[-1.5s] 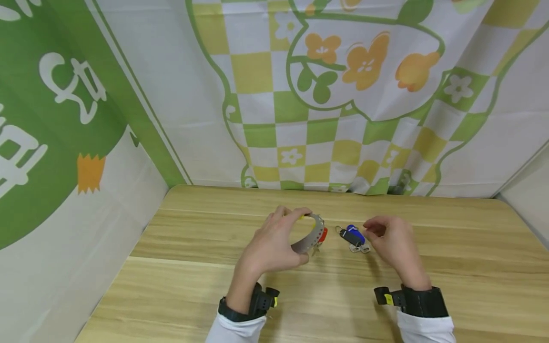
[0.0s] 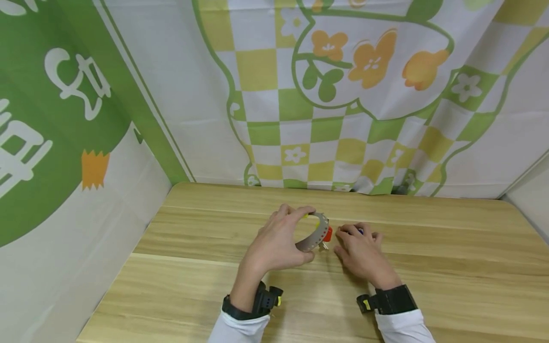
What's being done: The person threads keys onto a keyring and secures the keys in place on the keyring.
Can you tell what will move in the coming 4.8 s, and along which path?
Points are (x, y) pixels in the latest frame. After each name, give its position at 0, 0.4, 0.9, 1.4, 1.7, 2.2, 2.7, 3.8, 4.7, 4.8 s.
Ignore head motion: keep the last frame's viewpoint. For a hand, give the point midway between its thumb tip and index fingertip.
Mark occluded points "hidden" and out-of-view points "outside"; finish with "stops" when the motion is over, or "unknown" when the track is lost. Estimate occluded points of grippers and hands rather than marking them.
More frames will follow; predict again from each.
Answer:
key with black tag: (349, 239) (348, 240) (347, 240) (346, 241) (344, 236) (340, 236) (342, 243) (340, 231) (331, 245) (333, 244)
right hand: (327, 238) (330, 236) (338, 226) (343, 224) (342, 221) (339, 220) (336, 224) (335, 218) (328, 226) (327, 226)

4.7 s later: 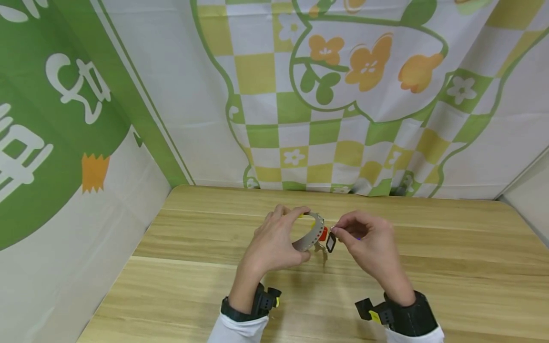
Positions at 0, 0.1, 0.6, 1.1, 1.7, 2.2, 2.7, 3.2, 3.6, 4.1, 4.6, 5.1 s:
key with black tag: (329, 247) (332, 246) (329, 247) (329, 247) (325, 247) (323, 254) stops
right hand: (327, 227) (326, 228) (325, 229) (325, 227) (323, 230) (321, 236) (319, 237) (318, 237) (317, 233) stops

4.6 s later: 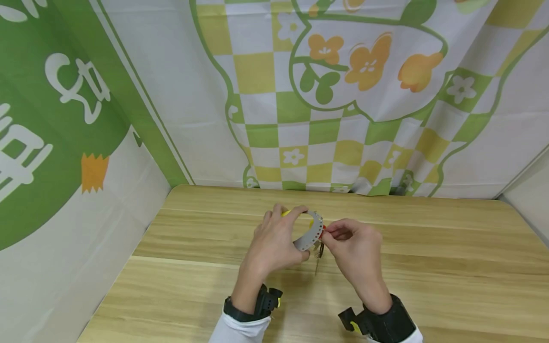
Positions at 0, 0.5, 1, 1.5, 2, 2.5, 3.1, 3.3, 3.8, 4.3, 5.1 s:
key with black tag: (320, 253) (319, 253) (319, 249) (318, 248) (319, 247) (323, 246) (324, 247) stops

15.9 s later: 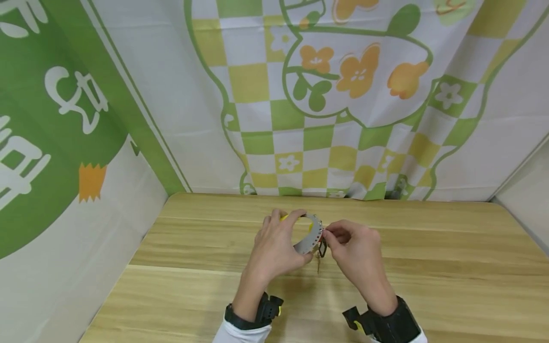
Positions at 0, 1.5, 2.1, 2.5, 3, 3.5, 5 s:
right hand: (316, 230) (314, 232) (315, 234) (315, 233) (316, 233) (315, 235) (345, 231)

